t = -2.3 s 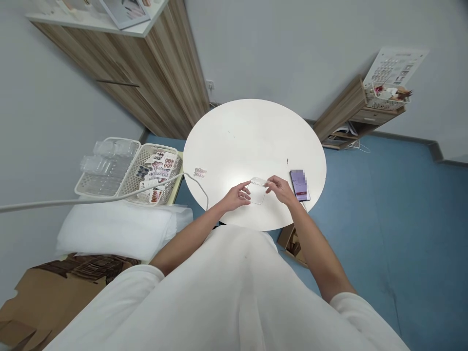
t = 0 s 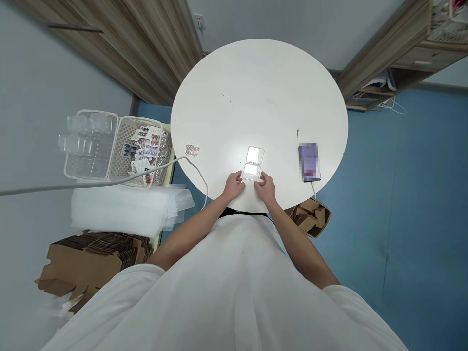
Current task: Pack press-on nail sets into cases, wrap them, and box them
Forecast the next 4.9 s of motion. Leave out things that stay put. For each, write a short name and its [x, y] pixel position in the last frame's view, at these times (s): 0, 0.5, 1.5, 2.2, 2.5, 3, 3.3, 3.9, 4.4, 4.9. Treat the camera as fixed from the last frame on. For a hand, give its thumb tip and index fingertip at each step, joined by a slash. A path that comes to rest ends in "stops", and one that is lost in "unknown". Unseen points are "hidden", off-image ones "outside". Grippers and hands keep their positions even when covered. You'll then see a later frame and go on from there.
card of pink press-on nails: [192, 150] [192, 150] [192, 151] [202, 154] [235, 169] [251, 174] [252, 173] [251, 171] [251, 174] [254, 178]
left hand: [243, 186]/[242, 172] [199, 173]/[199, 164] [190, 159]/[192, 145] [199, 164]/[201, 144] [229, 178]/[232, 158] [248, 182]/[250, 170] [246, 179]/[250, 170] [245, 177]/[243, 168] [248, 176]/[244, 171] [247, 177]/[247, 174]
right hand: [257, 183]/[261, 172] [224, 176]/[224, 161] [201, 160]/[203, 148] [207, 165]/[213, 144] [237, 180]/[244, 161] [254, 184]/[258, 169] [253, 181]/[257, 167] [257, 179]/[261, 167] [259, 180]/[260, 170] [266, 177]/[265, 169]

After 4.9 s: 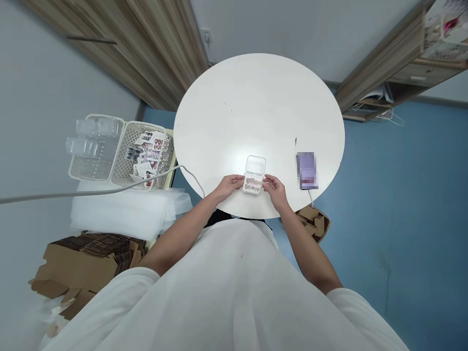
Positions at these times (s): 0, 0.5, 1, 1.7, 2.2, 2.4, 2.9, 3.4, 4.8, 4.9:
clear plastic hinged case: [254, 178] [249, 185] [246, 195] [261, 187] [263, 182] [259, 182] [218, 173] [191, 162] [187, 151] [187, 151]
card of pink press-on nails: [252, 184] [248, 191] [246, 196] [261, 188] [264, 183] [259, 182] [217, 175] [191, 163] [187, 151] [187, 151]
left hand: [246, 183]/[246, 180] [240, 189]/[242, 185] [237, 192]/[241, 188] [254, 194]/[254, 189] [255, 190]/[251, 178] [252, 196]/[247, 175] [215, 183]/[213, 169] [191, 172]/[189, 160] [189, 166]/[179, 153] [189, 168]/[178, 156]
right hand: [264, 184]/[264, 176] [260, 182]/[260, 174] [262, 191]/[258, 185] [269, 192]/[272, 184] [270, 188]/[275, 175] [266, 186]/[271, 172] [223, 181]/[230, 164] [200, 172]/[199, 157] [190, 169]/[199, 151] [190, 174]/[199, 154]

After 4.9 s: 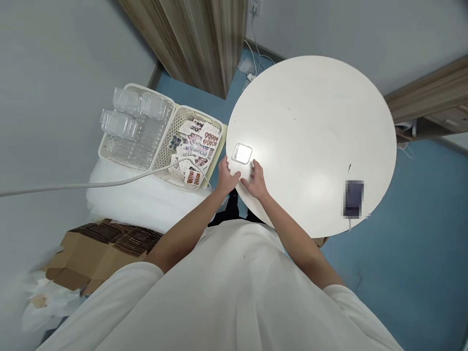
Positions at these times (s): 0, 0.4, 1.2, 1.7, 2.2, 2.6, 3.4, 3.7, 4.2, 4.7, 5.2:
white foam wrapping sheet: hidden hidden [137, 218] [128, 210] [129, 202] [135, 207] [206, 212] [252, 197] [294, 186] [295, 185] [291, 187]
left hand: [239, 172]/[228, 156] [234, 198]/[223, 185] [176, 242]/[171, 235] [158, 208]/[163, 201] [151, 208]/[157, 207] [146, 213]/[154, 209] [190, 217]/[189, 208] [231, 195]/[229, 185] [275, 179]/[273, 168] [280, 183]/[278, 170] [276, 200]/[280, 189]
right hand: [242, 180]/[254, 160] [250, 205]/[247, 190] [196, 228]/[191, 218] [174, 204]/[169, 188] [166, 217]/[155, 208] [153, 206]/[151, 198] [227, 216]/[224, 208] [277, 206]/[272, 199] [308, 194]/[317, 181] [308, 199]/[316, 187] [298, 207]/[301, 196]

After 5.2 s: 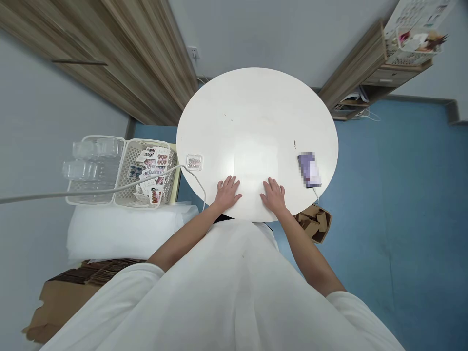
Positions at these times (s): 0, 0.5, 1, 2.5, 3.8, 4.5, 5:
clear plastic hinged case: [194, 163] [194, 163] [194, 163] [258, 195] [256, 194] hidden hidden
card of pink press-on nails: [194, 163] [194, 163] [194, 164] [258, 197] [256, 194] hidden hidden
left hand: [240, 194]/[241, 183] [197, 176]/[188, 167] [190, 174]/[190, 165] [249, 204]/[250, 198] [245, 199]/[254, 194] [256, 189]/[258, 174] [254, 189]/[259, 174]
right hand: [263, 194]/[264, 183] [218, 183]/[221, 170] [196, 180]/[201, 165] [265, 206]/[261, 199] [263, 202]/[260, 193] [264, 174]/[264, 174] [265, 173]/[265, 169]

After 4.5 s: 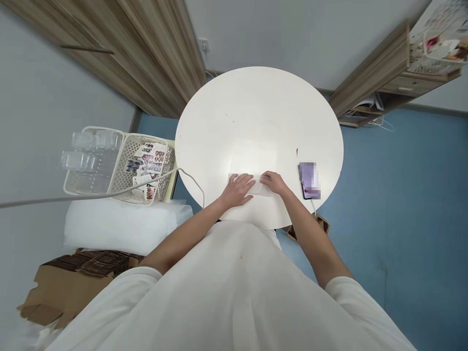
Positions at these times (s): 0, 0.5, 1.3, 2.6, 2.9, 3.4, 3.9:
white foam wrapping sheet: [253, 174] [255, 174] [251, 177] [247, 175] [250, 176] [248, 176] [240, 181]
left hand: [251, 195]/[255, 181] [250, 195]/[256, 180] [243, 190]/[246, 185] [244, 187]/[251, 179] [247, 189]/[254, 182] [250, 197]/[257, 188] [230, 193]/[218, 182]
right hand: [261, 181]/[262, 180] [262, 179]/[263, 175] [256, 190]/[256, 185] [260, 182]/[265, 177] [260, 183]/[263, 180] [257, 189]/[259, 177] [247, 197]/[250, 183]

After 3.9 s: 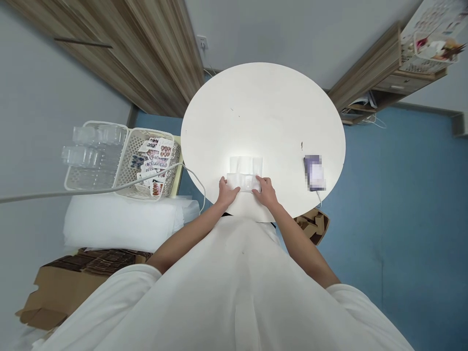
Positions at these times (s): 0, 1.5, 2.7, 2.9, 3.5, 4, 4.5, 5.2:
white foam wrapping sheet: [245, 175] [251, 178] [252, 186] [252, 187] [247, 182] [203, 159] [195, 149] [194, 148]
left hand: [237, 187]/[224, 176] [250, 194]/[253, 183] [249, 189]/[246, 184] [248, 189]/[244, 181] [243, 192]/[239, 183] [201, 175]/[197, 164] [193, 167]/[190, 154] [174, 206]/[162, 196]
right hand: [254, 190]/[256, 177] [256, 189]/[258, 177] [257, 182]/[255, 178] [260, 184]/[261, 176] [253, 196]/[251, 185] [212, 179]/[211, 163] [204, 170]/[204, 154] [175, 198]/[166, 184]

